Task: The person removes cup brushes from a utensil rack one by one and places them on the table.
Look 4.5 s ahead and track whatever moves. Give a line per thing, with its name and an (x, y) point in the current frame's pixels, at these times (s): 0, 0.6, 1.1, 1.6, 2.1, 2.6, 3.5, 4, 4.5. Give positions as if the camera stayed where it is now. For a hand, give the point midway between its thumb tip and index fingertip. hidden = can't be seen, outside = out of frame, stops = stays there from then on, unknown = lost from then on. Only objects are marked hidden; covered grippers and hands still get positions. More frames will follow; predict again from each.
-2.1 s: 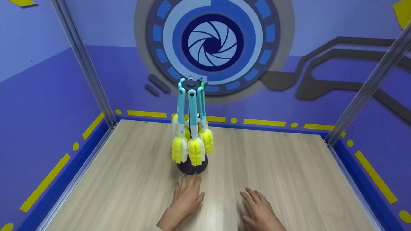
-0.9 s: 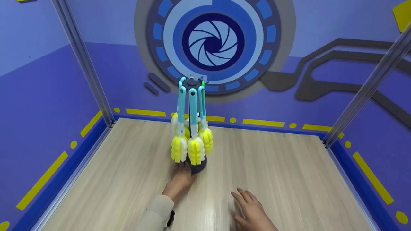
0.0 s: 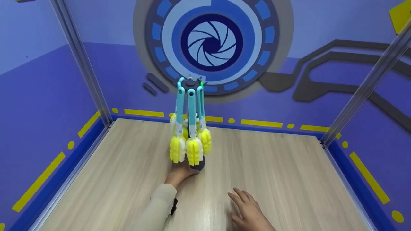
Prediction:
right hand: (232, 206) (225, 201) (216, 192) (215, 184) (213, 174) (207, 159) (199, 136) (196, 128) (194, 126)

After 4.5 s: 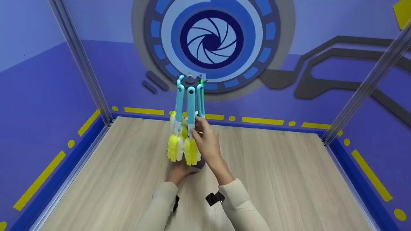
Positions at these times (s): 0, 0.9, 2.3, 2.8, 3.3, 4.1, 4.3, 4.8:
yellow sponge cup brush with light blue handle: (191, 130) (193, 131) (190, 137) (192, 139) (197, 144) (210, 154) (212, 156) (218, 158)
right hand: (194, 125) (196, 128) (195, 134) (195, 137) (201, 142) (214, 152) (216, 154) (222, 156)

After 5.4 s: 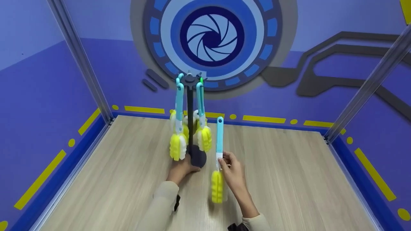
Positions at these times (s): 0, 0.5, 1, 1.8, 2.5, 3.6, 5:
yellow sponge cup brush with light blue handle: (219, 159) (221, 160) (220, 162) (216, 160) (212, 163) stops
right hand: (223, 158) (224, 159) (224, 162) (221, 160) (217, 162) (216, 164) (220, 141)

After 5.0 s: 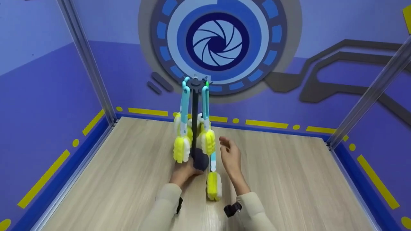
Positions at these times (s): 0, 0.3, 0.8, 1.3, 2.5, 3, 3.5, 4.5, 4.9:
right hand: (223, 144) (214, 132) (208, 127) (206, 124) (209, 127) stops

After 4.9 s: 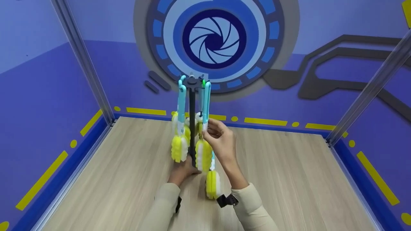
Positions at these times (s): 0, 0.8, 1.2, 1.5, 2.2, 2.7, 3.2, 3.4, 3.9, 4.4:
yellow sponge cup brush with light blue handle: (205, 128) (210, 133) (214, 136) (214, 139) (218, 147) (220, 151) (224, 150) (227, 150) (228, 152) (232, 154)
right hand: (206, 128) (212, 132) (216, 136) (216, 139) (220, 147) (222, 151) (227, 150) (229, 150) (230, 152) (234, 154)

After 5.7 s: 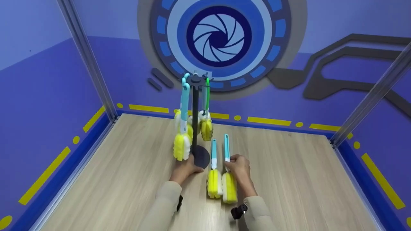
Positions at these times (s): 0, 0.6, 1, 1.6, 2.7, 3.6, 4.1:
right hand: (229, 164) (226, 166) (228, 164) (227, 162) (226, 161) (226, 157) (217, 135)

